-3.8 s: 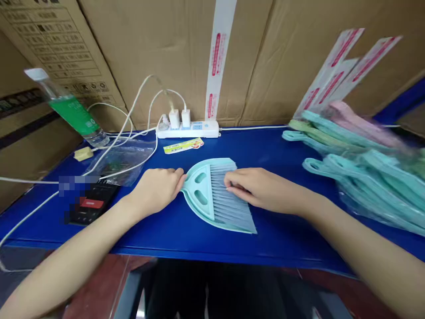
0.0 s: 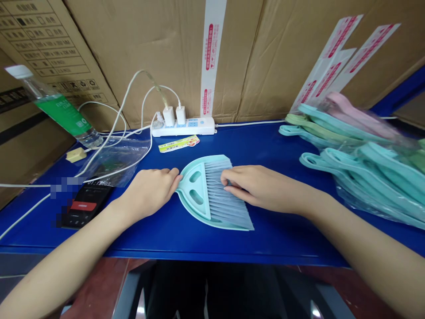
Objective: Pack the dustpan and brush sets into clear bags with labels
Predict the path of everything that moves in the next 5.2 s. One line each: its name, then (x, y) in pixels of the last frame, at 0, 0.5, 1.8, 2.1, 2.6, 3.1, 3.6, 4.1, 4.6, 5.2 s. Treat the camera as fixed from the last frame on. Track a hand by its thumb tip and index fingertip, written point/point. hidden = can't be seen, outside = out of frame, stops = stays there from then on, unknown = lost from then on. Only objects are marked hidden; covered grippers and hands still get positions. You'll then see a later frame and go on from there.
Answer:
right hand: (225, 187)/(230, 193) (225, 184)/(231, 193) (234, 183)/(228, 193) (232, 184)/(227, 193) (228, 185)/(228, 192) (229, 185)/(228, 192) (228, 186)/(229, 194) (224, 186)/(227, 198) (219, 188)/(221, 193) (227, 183)/(222, 191)

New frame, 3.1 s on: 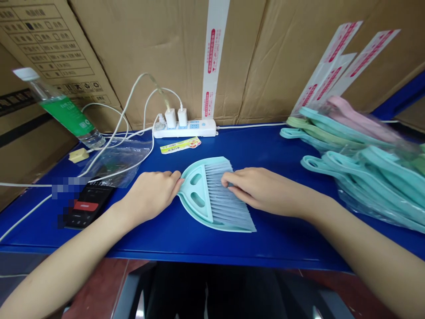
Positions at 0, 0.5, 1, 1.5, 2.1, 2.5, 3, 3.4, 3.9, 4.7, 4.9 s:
right hand: (231, 187)/(230, 194) (230, 188)/(231, 196) (225, 188)/(228, 200) (221, 190)/(222, 195) (229, 185)/(224, 193) (226, 188)/(223, 198) (227, 190)/(221, 199) (227, 191)/(218, 195) (229, 193)/(221, 194) (223, 185)/(229, 192) (225, 183)/(226, 190)

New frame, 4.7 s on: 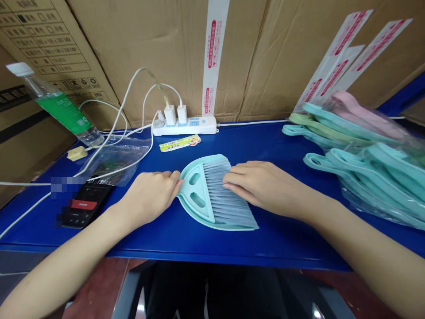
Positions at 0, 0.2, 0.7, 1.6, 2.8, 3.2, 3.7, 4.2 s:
left hand: (180, 182)/(170, 189) (179, 183)/(170, 189) (179, 183)/(171, 189) (179, 183)/(172, 188) (179, 182)/(171, 189) (180, 182)/(172, 188) (180, 181)/(172, 188) (166, 160)/(169, 160)
right hand: (223, 184)/(229, 190) (225, 182)/(227, 188) (226, 185)/(219, 190) (222, 194)/(213, 204) (225, 182)/(229, 190) (221, 187)/(225, 192) (226, 216)/(210, 200) (223, 205)/(210, 176)

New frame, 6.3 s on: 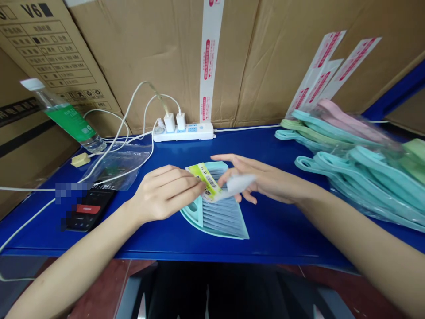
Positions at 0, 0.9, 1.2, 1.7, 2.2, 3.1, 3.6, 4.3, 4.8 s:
mint dustpan and brush set: (205, 200) (205, 199) (206, 198) (205, 198) (206, 198) (205, 199) (205, 199) (213, 194) (231, 179)
yellow printed label card: (211, 183) (227, 197) (227, 195) (224, 194) (222, 193) (223, 197) (223, 197) (232, 192) (250, 180)
clear plastic bag: (117, 167) (117, 167) (117, 167) (117, 167) (117, 167) (116, 164) (117, 166) (163, 157) (162, 161)
left hand: (196, 190)/(206, 192) (185, 176)/(182, 178) (182, 175)/(182, 176) (184, 179)/(179, 180) (183, 178)/(179, 181) (137, 164)/(134, 165) (137, 163)/(140, 165) (158, 165)/(166, 169) (146, 178)/(159, 180)
right hand: (223, 159)/(207, 159) (224, 181)/(205, 164) (226, 178)/(220, 166) (226, 191)/(222, 178) (223, 199)/(213, 174) (227, 167)/(221, 157) (225, 163)/(224, 171) (230, 160)/(231, 166) (241, 151)/(244, 154)

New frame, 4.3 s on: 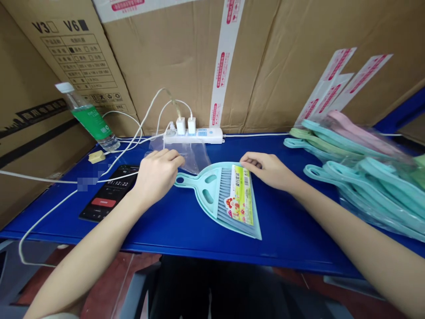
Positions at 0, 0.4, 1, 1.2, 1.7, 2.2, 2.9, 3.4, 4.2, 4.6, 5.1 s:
mint dustpan and brush set: (222, 195) (240, 182) (251, 176) (254, 174) (246, 179) (235, 182) (224, 181) (214, 184) (216, 185) (205, 181) (194, 178)
yellow printed label card: (241, 194) (259, 184) (270, 177) (274, 175) (265, 179) (253, 183) (240, 183) (229, 188) (231, 190) (219, 185) (206, 182)
clear plastic bag: (179, 157) (176, 161) (179, 168) (177, 172) (180, 168) (188, 172) (190, 177) (196, 179) (190, 181) (192, 183) (197, 184)
left hand: (172, 164)/(179, 168) (159, 176)/(171, 179) (159, 178)/(176, 182) (169, 174)/(175, 180) (184, 173)/(183, 179) (192, 178)/(191, 183) (201, 179)/(196, 188) (193, 171)/(191, 177) (174, 165)/(175, 170) (163, 164)/(164, 169) (153, 161)/(154, 164)
right hand: (240, 163)/(241, 170) (251, 156)/(254, 159) unknown

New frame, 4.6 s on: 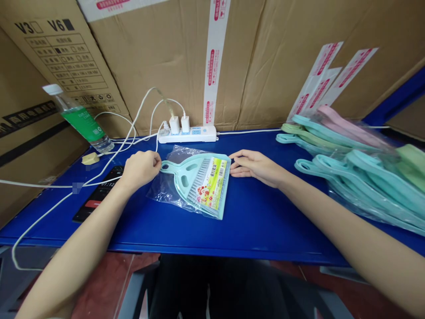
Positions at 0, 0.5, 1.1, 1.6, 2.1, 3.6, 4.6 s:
mint dustpan and brush set: (199, 180) (188, 177) (183, 177) (185, 172) (188, 169) (205, 165) (214, 167)
yellow printed label card: (213, 183) (201, 180) (195, 179) (199, 172) (201, 170) (211, 172) (214, 177)
clear plastic bag: (186, 182) (190, 183) (191, 183) (193, 181) (196, 180) (208, 175) (215, 178)
left hand: (156, 164)/(158, 169) (146, 161)/(148, 165) (154, 157)/(155, 160) (195, 214)/(206, 214) (185, 201)/(199, 214) (193, 190)/(195, 193) (189, 187)/(189, 190)
right hand: (227, 161)/(229, 160) (223, 172)/(224, 162) (227, 166)/(224, 162) (223, 164)/(216, 165) (231, 165)/(223, 170) (234, 169)/(237, 176) (246, 189)/(247, 190)

